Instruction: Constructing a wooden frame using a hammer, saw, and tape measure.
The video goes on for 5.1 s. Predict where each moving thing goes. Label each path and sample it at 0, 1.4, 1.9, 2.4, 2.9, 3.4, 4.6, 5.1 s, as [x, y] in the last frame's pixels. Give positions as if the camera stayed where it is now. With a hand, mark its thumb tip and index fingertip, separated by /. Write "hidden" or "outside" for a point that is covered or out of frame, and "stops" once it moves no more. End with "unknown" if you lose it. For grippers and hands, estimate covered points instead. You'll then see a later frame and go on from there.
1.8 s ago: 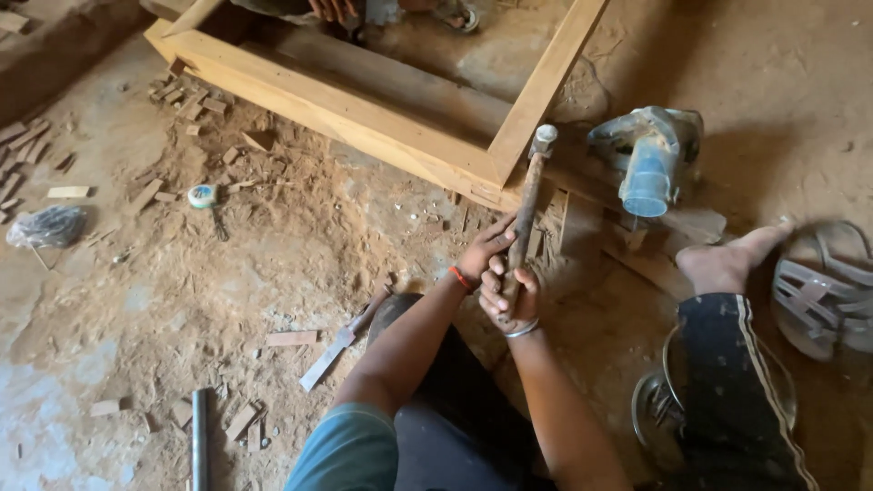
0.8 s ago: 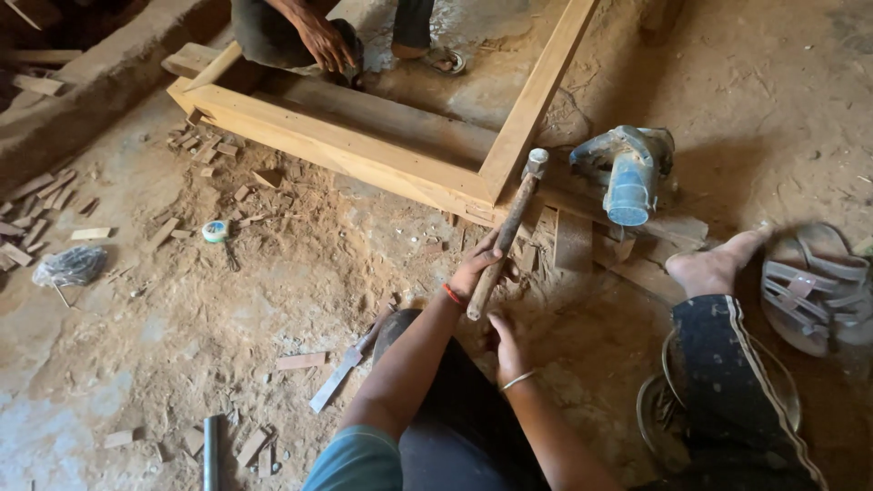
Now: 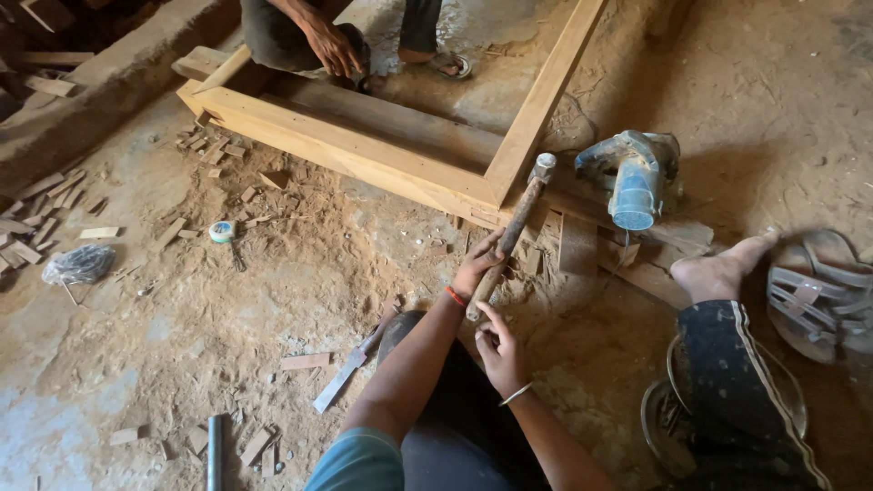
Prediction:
left hand: [501, 254]/[505, 228] [499, 260]/[500, 231] [508, 266]/[504, 233] [515, 269]/[506, 235] [514, 265]/[512, 240] [506, 266]/[518, 259] [499, 251]/[502, 223] [495, 250]/[495, 221]
right hand: [476, 334]/[479, 303] [483, 339]/[480, 305] [490, 340]/[489, 309] [492, 335]/[495, 314] [493, 335]/[495, 319] [495, 329]/[495, 317] stops

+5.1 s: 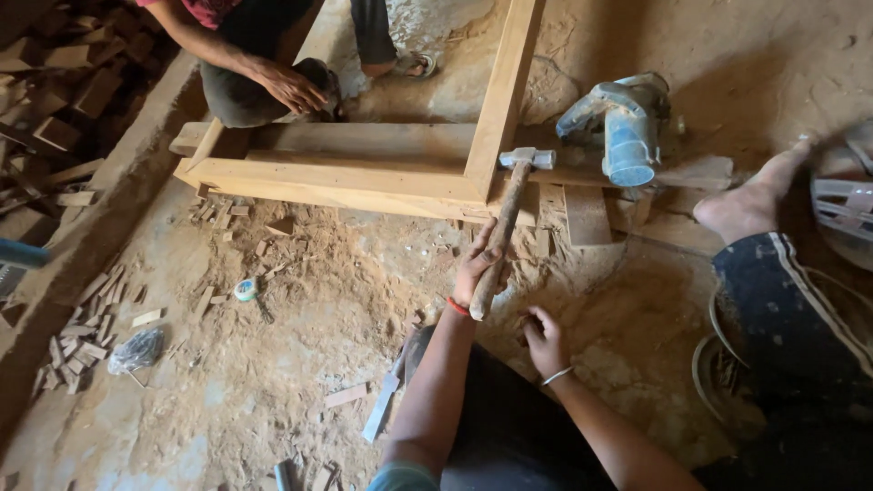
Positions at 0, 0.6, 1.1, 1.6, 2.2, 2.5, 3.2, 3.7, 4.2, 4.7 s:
wooden-handled hammer: [505, 224] [510, 226] [512, 224] [525, 236] [382, 233] [293, 371] [228, 459] [224, 477] [208, 483] [225, 475]
left hand: [496, 251]/[492, 219] [499, 255]/[500, 221] [503, 252]/[504, 222] [523, 277]/[519, 236] [426, 268]/[412, 264] [317, 349]/[321, 361] [250, 451]/[260, 449] [277, 466]/[268, 485] [271, 468]/[251, 484] [329, 374]/[308, 367]
right hand: [525, 323]/[523, 312] [525, 322]/[522, 311] [512, 318]/[504, 313] [519, 329]/[515, 332] [530, 326]/[525, 321] [533, 326]/[529, 323] [553, 319]/[549, 315] [556, 320]/[551, 313] [545, 325]/[539, 319] [586, 327]/[605, 305]

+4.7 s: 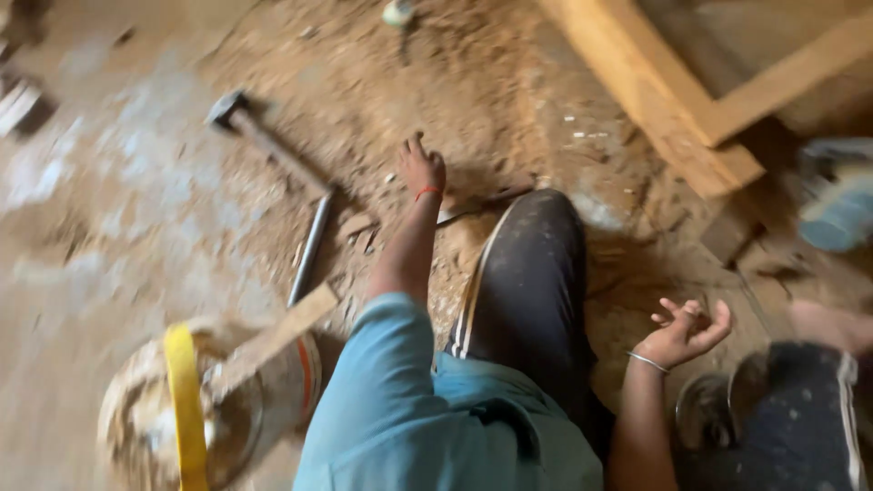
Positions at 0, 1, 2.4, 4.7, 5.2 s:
green and white tape measure: [398, 14] [398, 14] hidden [437, 67] [470, 53]
left hand: [431, 156]/[420, 135] [400, 130]/[381, 120] [420, 158]/[408, 158] [424, 66]/[424, 59] outside
right hand: [692, 304]/[722, 303] [677, 172]/[725, 146] unknown

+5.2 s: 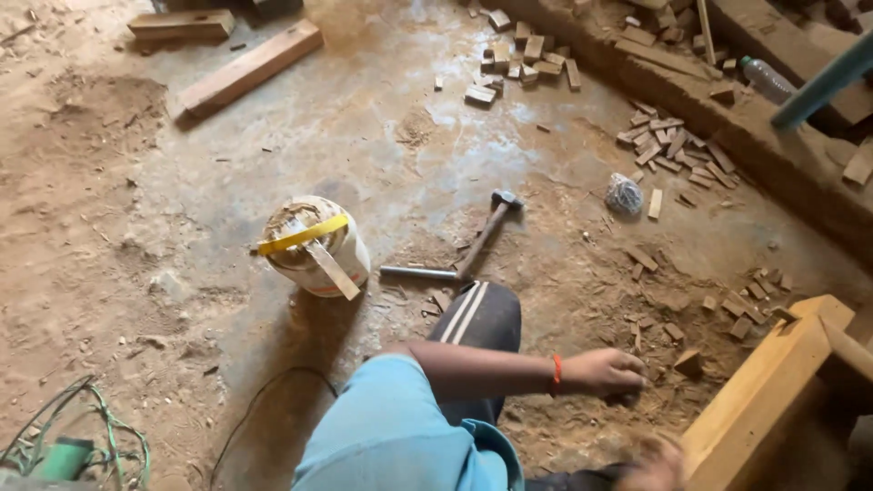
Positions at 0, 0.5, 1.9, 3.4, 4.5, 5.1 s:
green and white tape measure: [612, 385] [624, 424] [606, 403] [508, 424] [506, 430] [502, 431]
left hand: [642, 385]/[636, 396] [539, 338]/[549, 327] [514, 319]/[519, 303] [499, 306]/[502, 289] [476, 283]/[481, 285] [475, 278]/[475, 280]

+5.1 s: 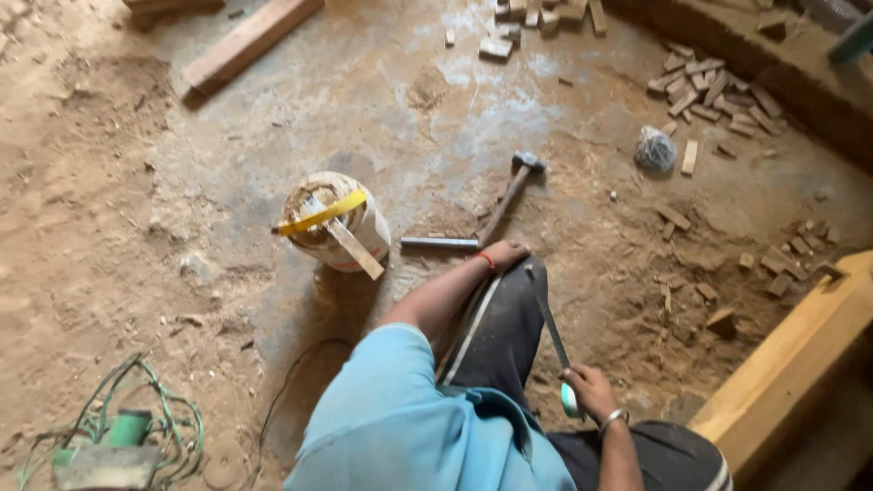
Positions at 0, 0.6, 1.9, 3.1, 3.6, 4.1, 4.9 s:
green and white tape measure: [570, 400] [571, 412] [564, 415] [841, 487] [582, 405] [613, 407] [558, 461]
left hand: [529, 250]/[527, 252] [517, 303]/[517, 272] [519, 297]/[517, 269] [497, 275]/[503, 256] [488, 272]/[492, 251] [488, 279]/[493, 256] [462, 311]/[453, 290]
right hand: [563, 370]/[560, 380] [563, 386]/[563, 392] [559, 387]/[560, 395] [833, 456]/[859, 457] [603, 385]/[591, 382] [628, 385]/[615, 385] [578, 432]/[554, 442]

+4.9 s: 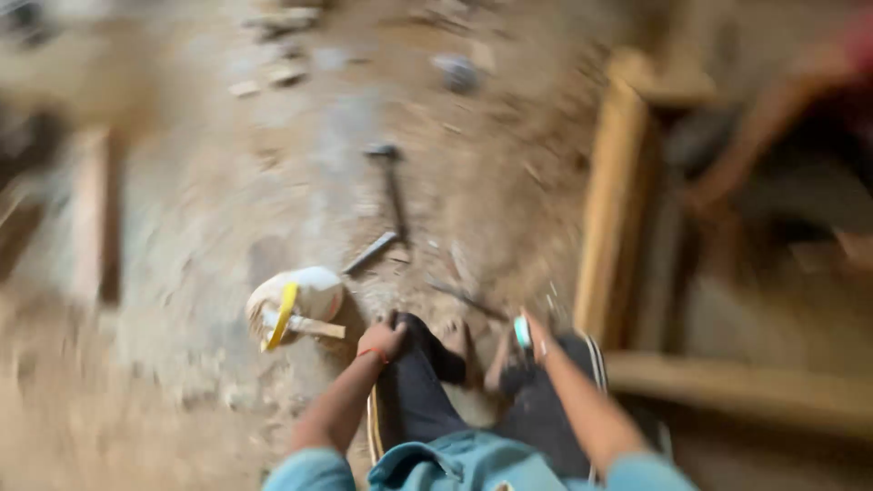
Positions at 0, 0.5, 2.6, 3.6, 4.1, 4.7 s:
green and white tape measure: [522, 334] [550, 358] hidden hidden hidden hidden
left hand: [405, 325]/[393, 311] [405, 408]/[396, 382] [80, 238]/[92, 226] outside outside outside
right hand: [523, 311]/[515, 326] [560, 334]/[560, 345] [291, 16]/[296, 48] outside outside outside

